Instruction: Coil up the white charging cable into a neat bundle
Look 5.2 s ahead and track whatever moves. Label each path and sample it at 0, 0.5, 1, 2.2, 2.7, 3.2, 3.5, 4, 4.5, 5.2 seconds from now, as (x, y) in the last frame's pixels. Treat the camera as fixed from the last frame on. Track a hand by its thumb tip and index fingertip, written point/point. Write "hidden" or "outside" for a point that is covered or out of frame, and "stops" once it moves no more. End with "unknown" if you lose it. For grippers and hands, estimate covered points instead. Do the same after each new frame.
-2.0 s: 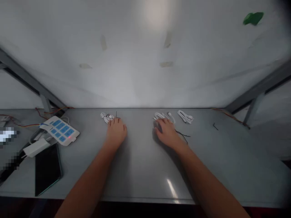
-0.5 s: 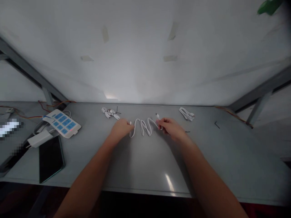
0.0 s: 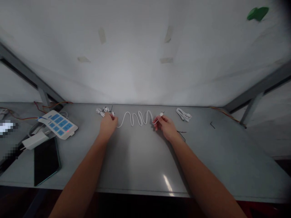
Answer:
white charging cable: (139, 118) (139, 119) (143, 121) (136, 115) (142, 121) (143, 128) (144, 131) (147, 128) (146, 127) (142, 127)
left hand: (115, 118)/(114, 116) (99, 109)/(103, 111) unknown
right hand: (157, 114)/(157, 120) (177, 106)/(173, 110) (197, 106)/(194, 110) (149, 125)/(147, 124) (157, 119)/(156, 119) (151, 128)/(154, 123) (143, 133)/(145, 126) (148, 120)/(144, 125) (154, 120)/(153, 120) (180, 124)/(180, 125)

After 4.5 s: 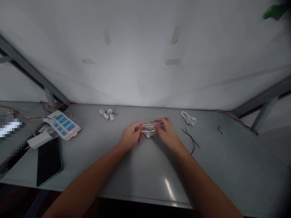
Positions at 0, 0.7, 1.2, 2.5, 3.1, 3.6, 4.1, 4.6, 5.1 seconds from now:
white charging cable: (149, 130) (144, 129) (144, 130) hidden (146, 127) (143, 126) (143, 128) (145, 128) (147, 127)
black twist tie: (192, 140) (192, 140) (192, 140) (149, 125) (142, 129) (141, 125) (143, 125) (147, 128) (147, 127)
left hand: (144, 125)/(147, 125) (140, 127)/(142, 129) (142, 133)/(143, 130) unknown
right hand: (157, 123)/(156, 123) (184, 128)/(185, 129) (193, 131)/(194, 134) (153, 129)/(154, 132) (148, 136)/(145, 138) (147, 136)/(145, 140) (147, 131)/(145, 134) (151, 129)/(148, 131) (153, 128)/(149, 131)

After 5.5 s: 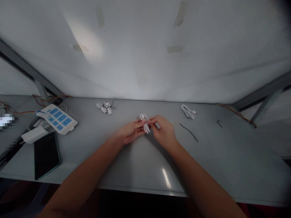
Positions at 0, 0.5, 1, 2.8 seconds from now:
left hand: (147, 120)/(148, 121) (149, 125)/(145, 120) (148, 122)/(148, 122) (145, 121)/(148, 121)

